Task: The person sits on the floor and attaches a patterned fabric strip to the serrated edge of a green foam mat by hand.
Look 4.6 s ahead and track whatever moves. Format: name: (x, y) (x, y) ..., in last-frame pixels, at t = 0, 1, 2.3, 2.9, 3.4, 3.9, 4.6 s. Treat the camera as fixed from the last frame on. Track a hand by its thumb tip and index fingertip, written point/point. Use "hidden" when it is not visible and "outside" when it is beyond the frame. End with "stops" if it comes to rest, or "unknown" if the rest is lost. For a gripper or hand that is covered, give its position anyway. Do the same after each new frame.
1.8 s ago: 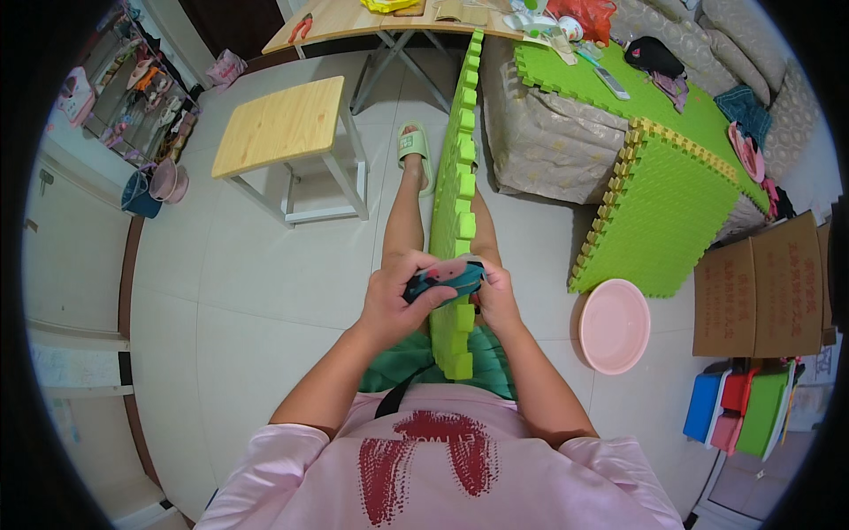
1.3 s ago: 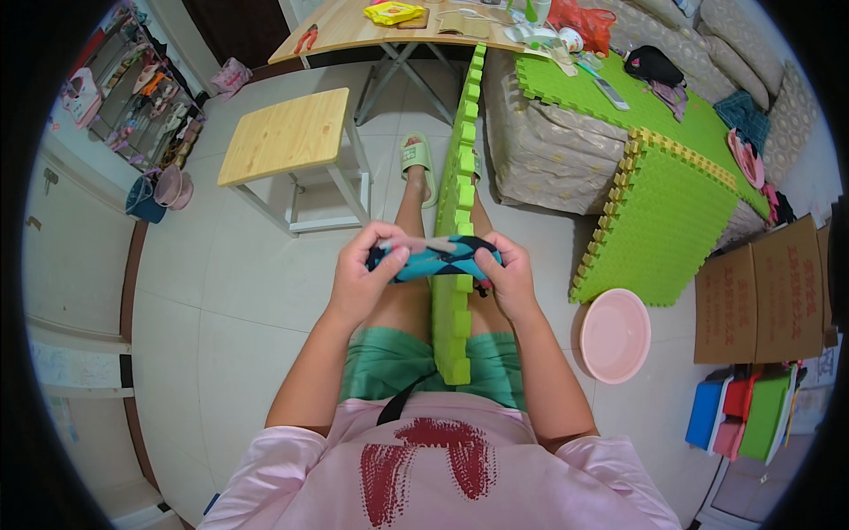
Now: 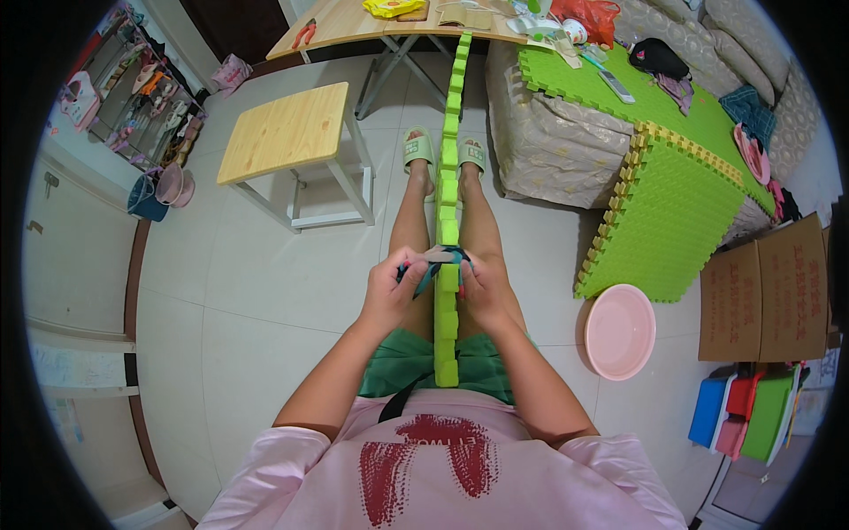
left hand: (426, 263)/(421, 271) (443, 261)/(442, 268) (426, 271)/(421, 285) (438, 267)/(433, 279) (433, 267)/(429, 278) (443, 250)/(443, 265) (440, 256)/(442, 265)
right hand: (454, 260)/(444, 268) (462, 269)/(448, 278) (464, 257)/(448, 266) (469, 260)/(447, 260) (476, 255)/(456, 260) (461, 274)/(446, 274) (462, 271)/(447, 269)

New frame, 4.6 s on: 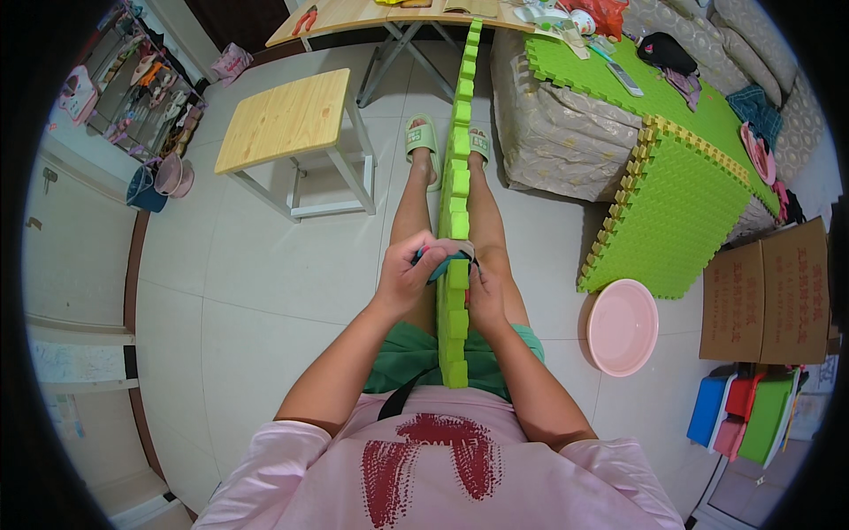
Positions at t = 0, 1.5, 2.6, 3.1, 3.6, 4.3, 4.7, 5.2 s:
left hand: (443, 248)/(446, 257) (445, 248)/(454, 266) (436, 253)/(447, 256) (438, 252)/(451, 252) (443, 255)/(454, 259) (443, 256)/(452, 257) (441, 257)/(454, 252) (438, 262)/(440, 274)

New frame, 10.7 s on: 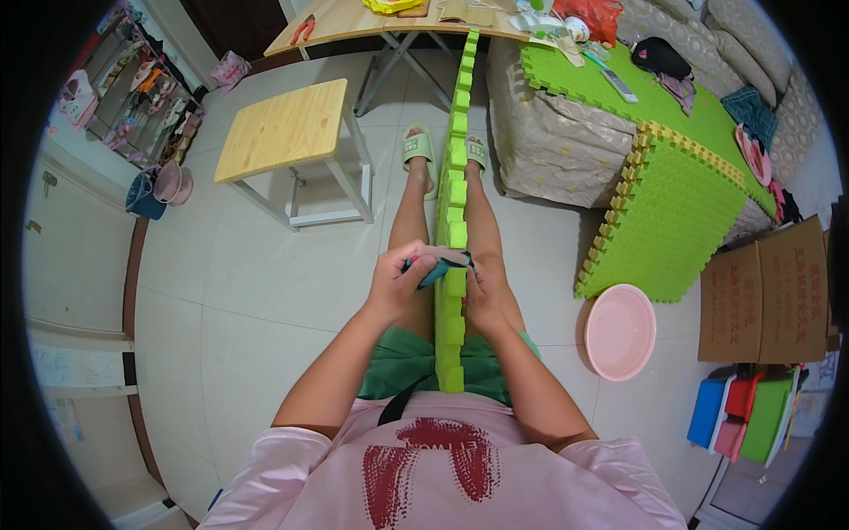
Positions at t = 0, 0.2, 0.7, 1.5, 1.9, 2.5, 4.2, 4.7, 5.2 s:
green foam puzzle mat: (452, 216) (451, 214) (455, 213) (456, 215) (454, 211) (456, 208) (444, 201) (446, 203) (451, 202)
left hand: (434, 258)/(442, 261) (439, 258)/(447, 262) (438, 258)/(449, 259) (443, 267)/(451, 266) (444, 263)/(448, 270) (443, 257)/(451, 265) (440, 220)/(449, 227) (434, 243)/(428, 254) (438, 256)/(426, 254)
right hand: (461, 264)/(446, 271) (464, 264)/(449, 270) (464, 265)/(448, 270) (471, 261)/(453, 268) (471, 263)/(457, 274) (473, 268)/(462, 275) (458, 241)/(447, 254) (464, 248)/(455, 247) (467, 237)/(459, 238)

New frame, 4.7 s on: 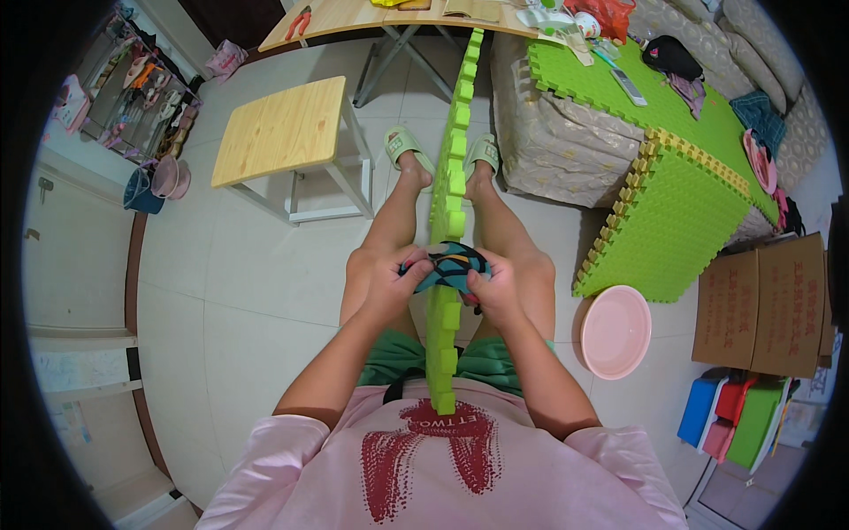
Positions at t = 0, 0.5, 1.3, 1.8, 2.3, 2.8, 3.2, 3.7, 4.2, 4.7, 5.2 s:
teal and black patterned cloth: (448, 265) (453, 268) (448, 239) (445, 251) (446, 249) (456, 250) (440, 247) (447, 203) (431, 213) stops
left hand: (434, 262)/(428, 271) (438, 275)/(426, 271) (427, 232)/(425, 232) (436, 246)/(436, 247) (430, 248)/(430, 255) (437, 238)/(438, 243) (434, 235)/(439, 236) (409, 207)/(421, 203) (410, 218)/(415, 211) (423, 222)/(426, 212) (431, 222)/(430, 219)
right hand: (464, 272)/(455, 265) (468, 264)/(459, 259) (480, 239)/(485, 240) (455, 265)/(451, 261) (459, 253)/(449, 253) (473, 250)/(465, 250) (453, 251)/(440, 245) (471, 218)/(477, 204) (434, 223)/(444, 205) (441, 209)/(439, 207) (449, 200)/(444, 203)

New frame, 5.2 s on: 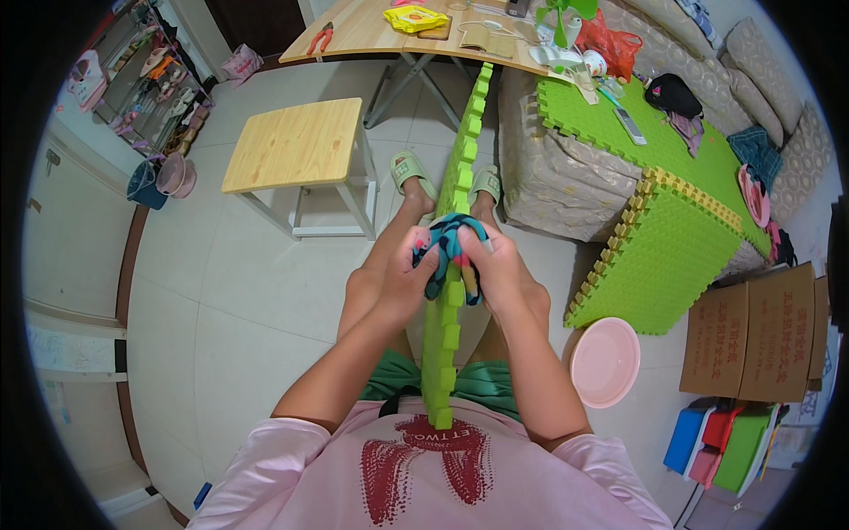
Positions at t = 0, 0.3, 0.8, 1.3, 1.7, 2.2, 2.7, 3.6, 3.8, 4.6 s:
left hand: (441, 249)/(440, 246) (443, 250)/(442, 245) (411, 236)/(410, 208) (401, 252)/(402, 240) (426, 267)/(419, 270) (423, 242)/(423, 231) (407, 218)/(409, 227) (413, 229)/(422, 236) (424, 232)/(429, 239) (442, 230)/(439, 249)
right hand: (460, 231)/(454, 233) (461, 227)/(456, 234) (489, 242)/(486, 222) (493, 257)/(488, 240) (471, 262)/(478, 249) (491, 232)/(492, 222) (485, 241)/(479, 237) (488, 247)/(476, 250) (489, 242)/(482, 236) (468, 245)/(468, 256)

